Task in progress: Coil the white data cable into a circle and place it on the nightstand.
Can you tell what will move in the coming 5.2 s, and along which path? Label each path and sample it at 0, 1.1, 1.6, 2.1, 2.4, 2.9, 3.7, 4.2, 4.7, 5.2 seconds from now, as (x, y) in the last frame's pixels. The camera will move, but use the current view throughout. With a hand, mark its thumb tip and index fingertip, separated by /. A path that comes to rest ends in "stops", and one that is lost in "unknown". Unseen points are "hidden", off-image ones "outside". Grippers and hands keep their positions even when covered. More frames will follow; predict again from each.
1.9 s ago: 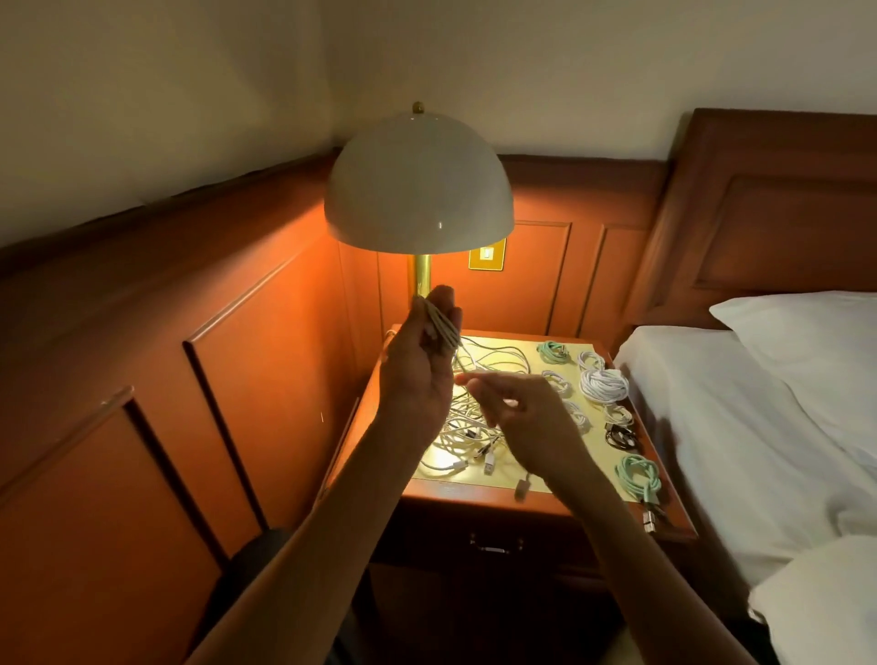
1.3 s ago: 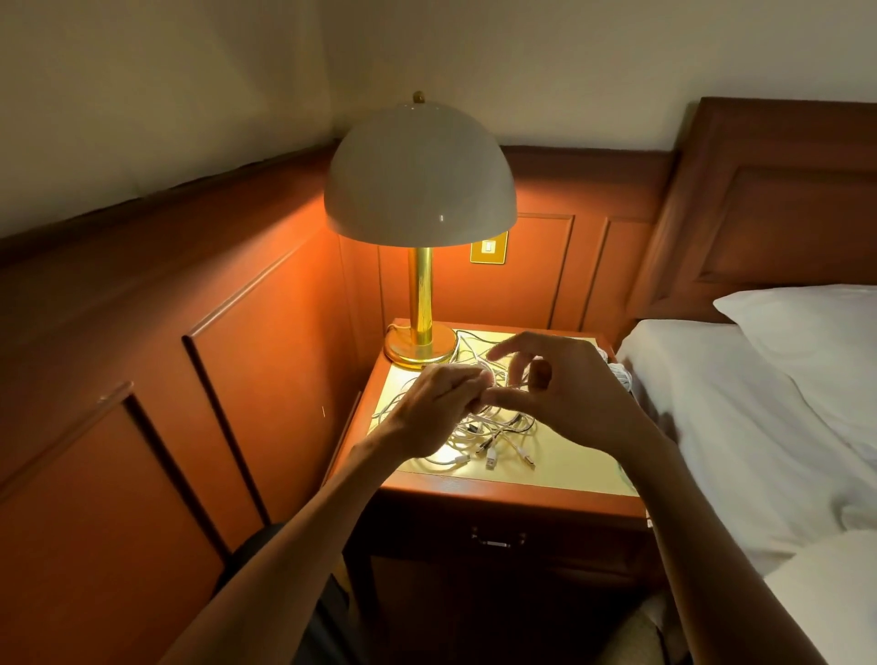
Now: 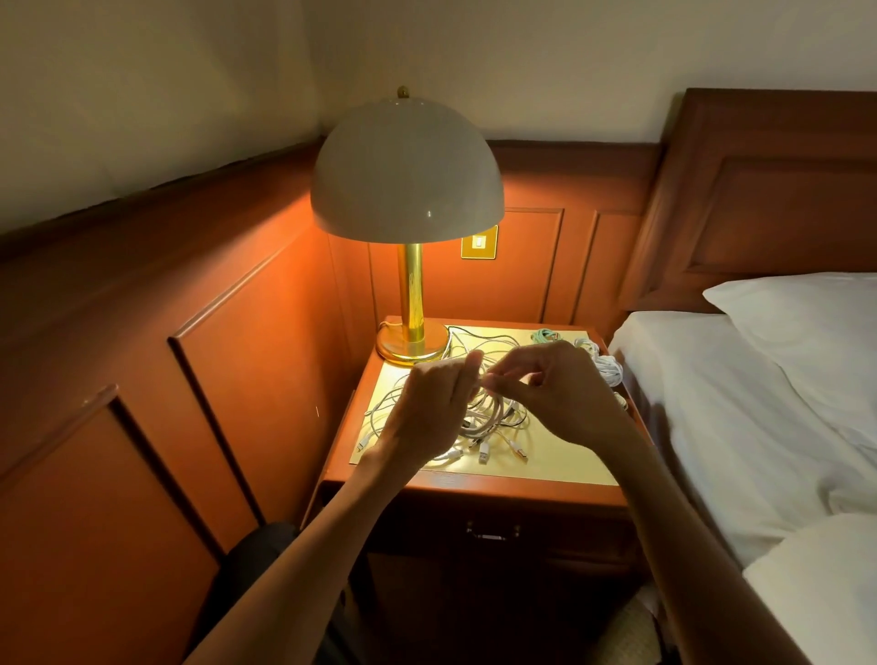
off-white data cable: (481, 404) (496, 383) (482, 391) (485, 375) (504, 378) (499, 381) (475, 376) (516, 404) (573, 432) (566, 428)
left hand: (475, 352)/(475, 394) (487, 324)/(485, 354) (473, 336)/(487, 360) (465, 313)/(469, 360) (484, 317)/(492, 364) (476, 318)/(481, 360) (463, 312)/(461, 353) (504, 355)/(500, 392) (555, 384)/(549, 426) (535, 402)/(546, 433)
right hand: (482, 380)/(482, 381) (490, 386)/(503, 358) (486, 373)/(479, 361) (523, 349)/(517, 343) (525, 365)/(523, 351) (502, 378)/(484, 369) (485, 408)/(477, 409) (522, 444)/(514, 445) (568, 460)/(585, 403) (557, 458)/(568, 423)

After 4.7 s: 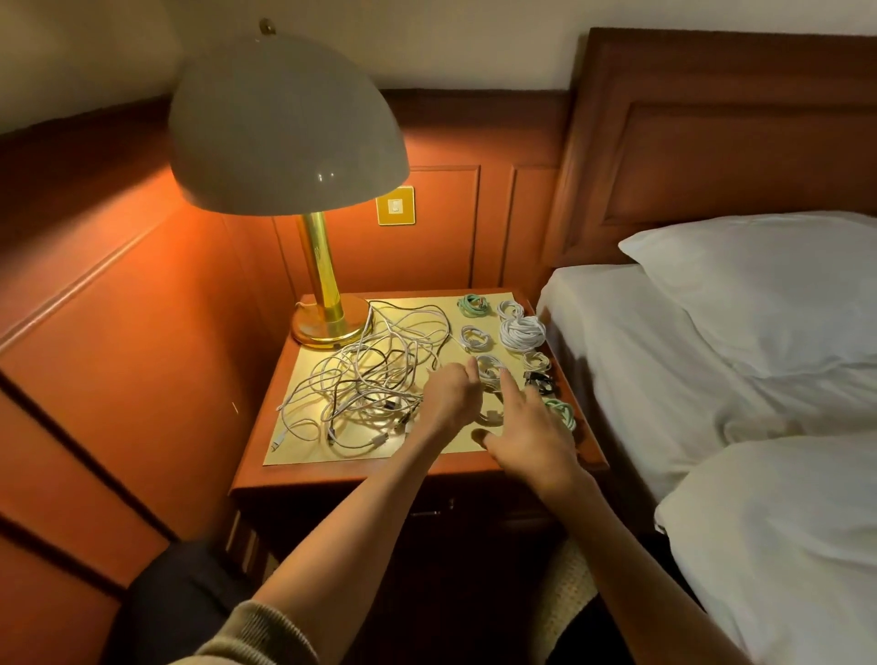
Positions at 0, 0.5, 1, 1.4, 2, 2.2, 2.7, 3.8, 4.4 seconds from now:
white data cable: hidden hidden hidden (412, 397) (404, 290) (392, 270) (377, 273) (401, 292) (384, 261)
left hand: (473, 355)/(470, 398) (456, 375)/(469, 405) (416, 412)/(421, 416) (404, 397)/(402, 389) (378, 303)/(379, 295) (373, 270)/(373, 264) (362, 270)/(362, 261) (380, 326)/(378, 322) (347, 316)/(346, 322)
right hand: (487, 433)/(502, 372) (479, 429)/(490, 392) (480, 427)/(504, 401) (448, 408)/(438, 412) (448, 288)/(432, 287) (431, 306)/(418, 290) (350, 296)/(358, 297) (386, 308)/(393, 315) (404, 202)/(385, 213)

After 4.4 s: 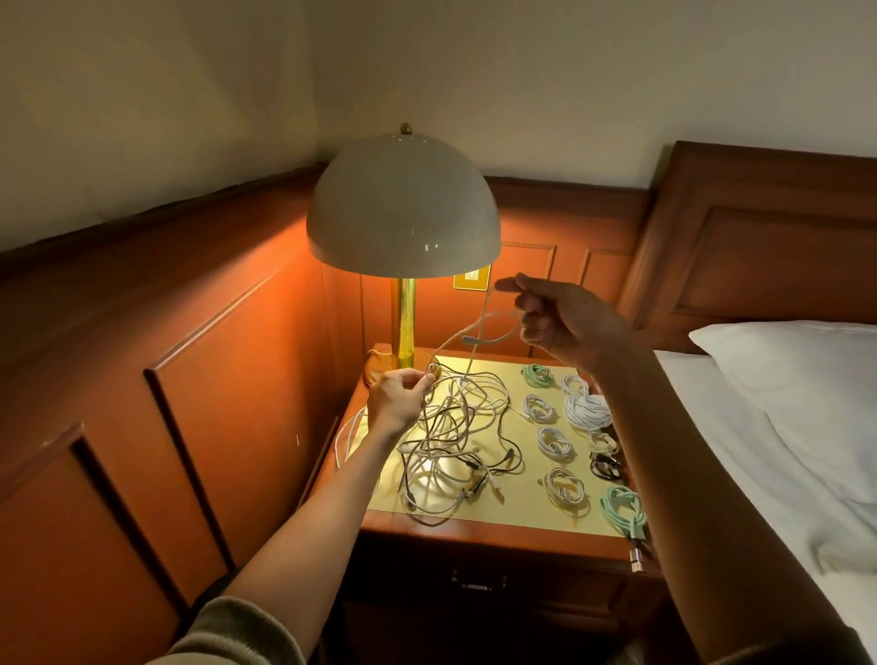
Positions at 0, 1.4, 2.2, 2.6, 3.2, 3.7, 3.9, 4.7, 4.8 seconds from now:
white data cable: (480, 329) (453, 344) (516, 277) (524, 326) (494, 296) (532, 277) (518, 297) (534, 308) (536, 312)
left hand: (432, 373)/(429, 378) (457, 333)/(447, 317) (487, 420)/(464, 365) (473, 336)/(478, 342) (460, 336)/(449, 305) (463, 444)/(466, 423) (463, 393)/(473, 389) (383, 329)/(400, 354) (375, 319)/(392, 341)
right hand: (515, 283)/(495, 289) (470, 346)/(465, 355) (536, 257)/(521, 287) (541, 285)/(534, 316) (495, 301)/(487, 312) (524, 306)/(518, 325) (518, 320)/(513, 342) (488, 404)/(486, 330) (498, 403)/(488, 337)

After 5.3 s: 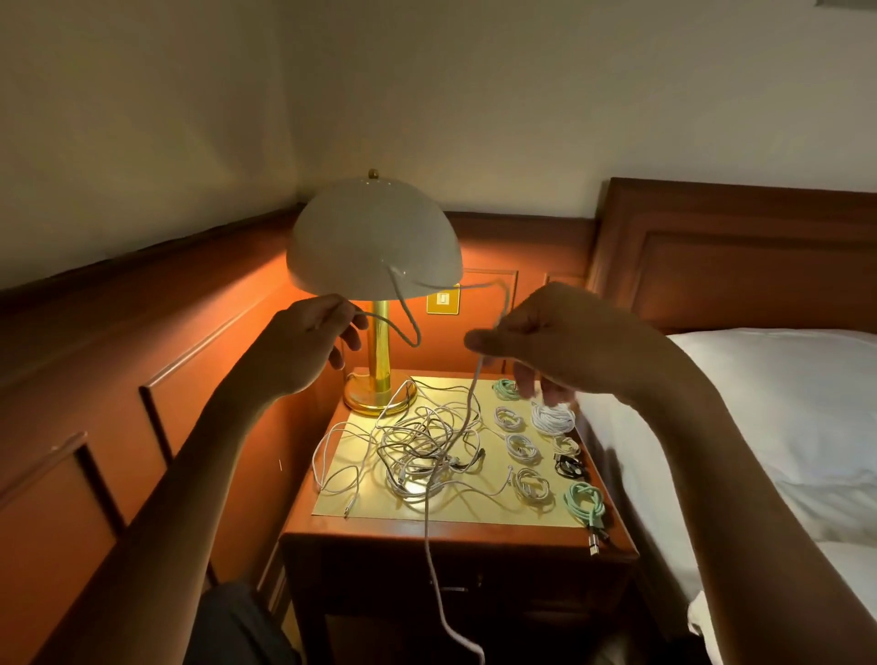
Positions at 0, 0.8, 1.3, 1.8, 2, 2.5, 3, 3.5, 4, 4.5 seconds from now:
white data cable: (473, 336) (441, 365) (442, 420) (435, 389) (408, 408) (404, 406) (429, 436) (420, 401) (395, 377) (416, 428)
left hand: (352, 302)/(369, 323) (397, 344)/(416, 361) (409, 339)/(424, 327) (414, 393)/(429, 404) (393, 354)/(408, 343) (391, 392)/(415, 389) (416, 437)/(423, 456) (420, 401)/(425, 414) (381, 352)/(398, 345) (410, 413)/(432, 424)
right hand: (467, 335)/(490, 375) (448, 355)/(438, 373) (434, 402)/(415, 408) (451, 371)/(439, 378) (414, 429)/(396, 444) (452, 394)/(439, 401) (454, 398)/(450, 401) (431, 437)/(428, 442) (415, 435)/(401, 442) (444, 391)/(437, 395)

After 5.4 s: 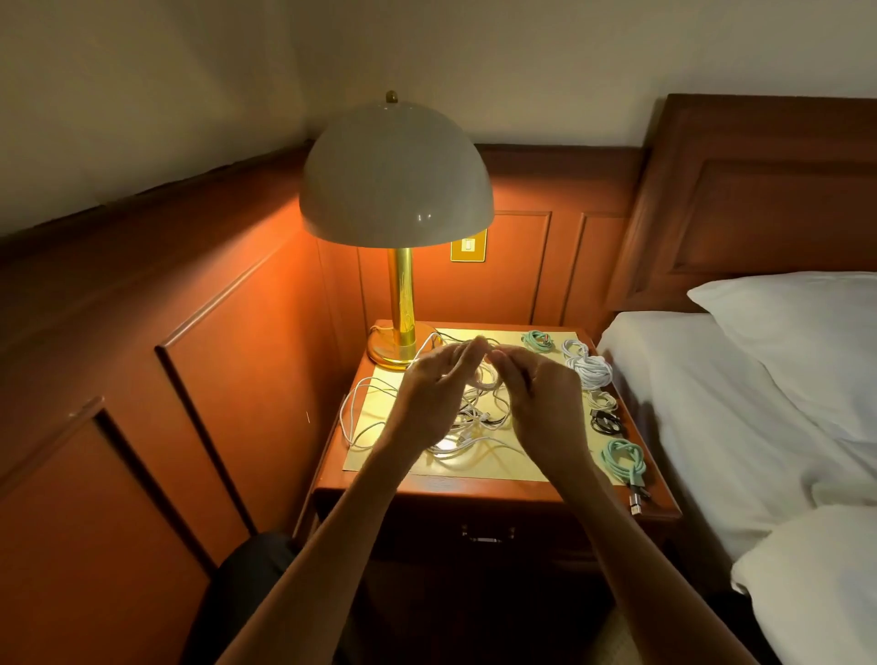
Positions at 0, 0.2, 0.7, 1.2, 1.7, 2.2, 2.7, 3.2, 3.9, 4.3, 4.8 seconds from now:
white data cable: (482, 374) (484, 393) (497, 391) (503, 400) (513, 386) (502, 394) (505, 377) (506, 377) (475, 363) (495, 375) (498, 382)
left hand: (479, 338)/(487, 371) (486, 351)/(482, 395) (488, 348)/(496, 391) (497, 362)/(495, 397) (498, 343)/(503, 367) (509, 349)/(511, 402) (503, 337)/(508, 378) (498, 339)/(501, 381) (463, 322)/(462, 360) (482, 329)/(487, 384) (484, 334)/(492, 384)
right hand: (494, 351)/(485, 353) (485, 367)/(478, 370) (499, 366)/(500, 390) (528, 362)/(529, 353) (503, 377)/(499, 383) (491, 386)/(507, 382) (521, 347)/(520, 351) (539, 347)/(533, 339) (544, 377)/(528, 367) (526, 385)/(527, 368) (524, 381)/(510, 373)

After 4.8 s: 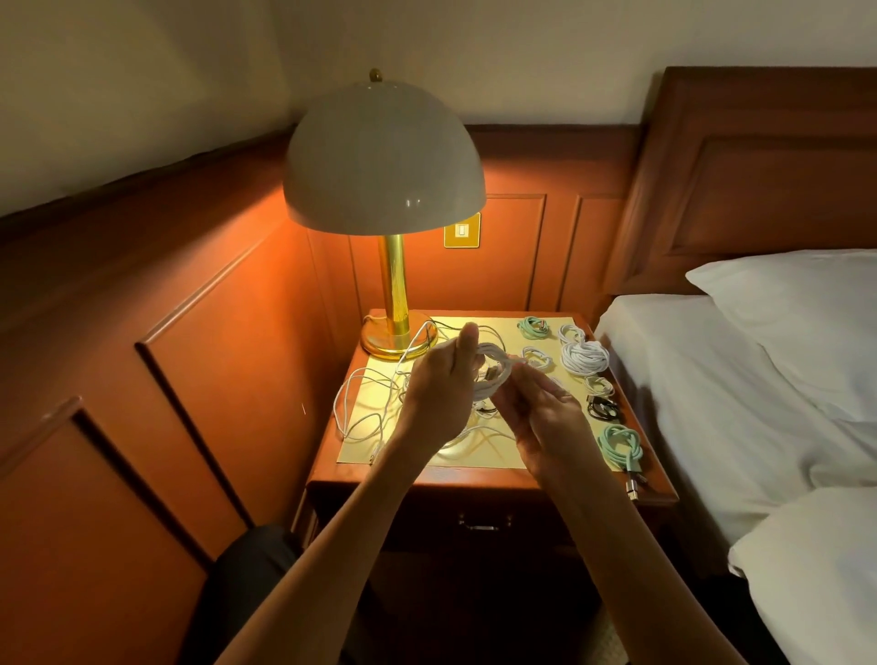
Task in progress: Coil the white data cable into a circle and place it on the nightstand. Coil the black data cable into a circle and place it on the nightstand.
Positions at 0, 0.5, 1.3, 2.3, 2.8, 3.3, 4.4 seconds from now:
white data cable: (489, 372) (494, 365) (481, 363) (514, 379) (542, 331) (529, 306) hidden
black data cable: (470, 388) (470, 388) (470, 388) (470, 388) (484, 322) (481, 331) (466, 296)
left hand: (473, 323)/(483, 374) (478, 322)/(481, 353) (472, 334)/(485, 346) (503, 347)/(511, 380) (501, 309)/(498, 328) (489, 343)/(485, 346) (491, 317)/(488, 314)
right hand: (515, 370)/(501, 362) (517, 362)/(481, 356) (477, 394)/(465, 389) (513, 408)/(514, 355) (530, 347)/(547, 312) (517, 322)/(533, 309) (474, 308)/(474, 306)

